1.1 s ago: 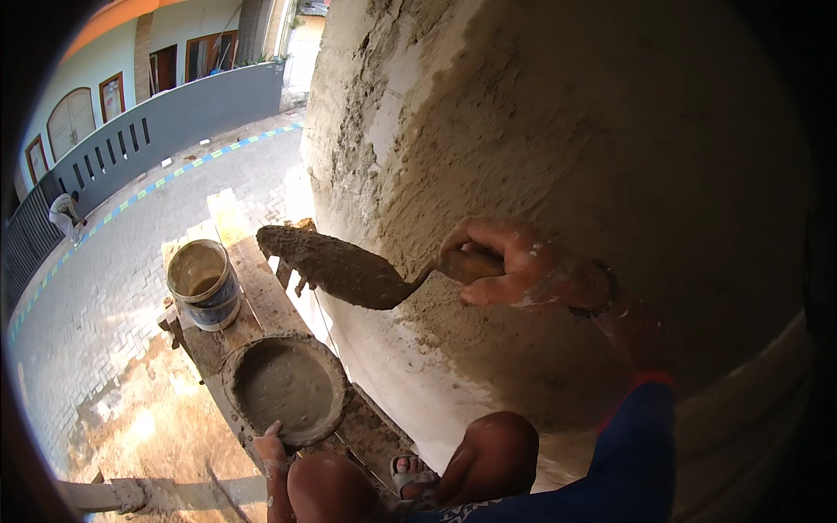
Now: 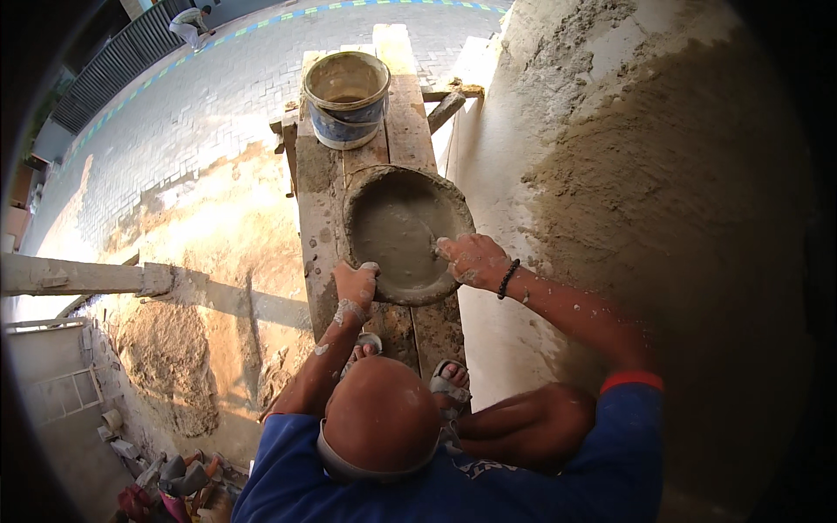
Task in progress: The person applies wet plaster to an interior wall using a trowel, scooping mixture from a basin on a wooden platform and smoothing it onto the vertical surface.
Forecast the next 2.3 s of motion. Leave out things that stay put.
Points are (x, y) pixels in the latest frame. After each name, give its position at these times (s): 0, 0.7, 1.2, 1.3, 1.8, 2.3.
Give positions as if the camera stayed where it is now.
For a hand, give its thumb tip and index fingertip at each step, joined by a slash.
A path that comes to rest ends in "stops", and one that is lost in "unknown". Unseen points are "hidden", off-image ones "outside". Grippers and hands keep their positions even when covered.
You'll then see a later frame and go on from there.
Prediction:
metal trowel with wooden handle: (416, 233) (568, 249) hidden (786, 289) (492, 236) (431, 279)
round plaster basin: (407, 235) (387, 233) (386, 228) (383, 225) (414, 251) (426, 274)
left hand: (371, 266)/(357, 263) (362, 254)/(362, 256) (328, 253)/(333, 251) (339, 257)/(342, 254) (364, 281)/(356, 278) (384, 299)/(380, 283)
right hand: (459, 261)/(449, 242) (616, 325)/(627, 283) (789, 365)/(799, 352) (770, 362)/(780, 345) (529, 278)/(525, 258) (485, 304)/(484, 287)

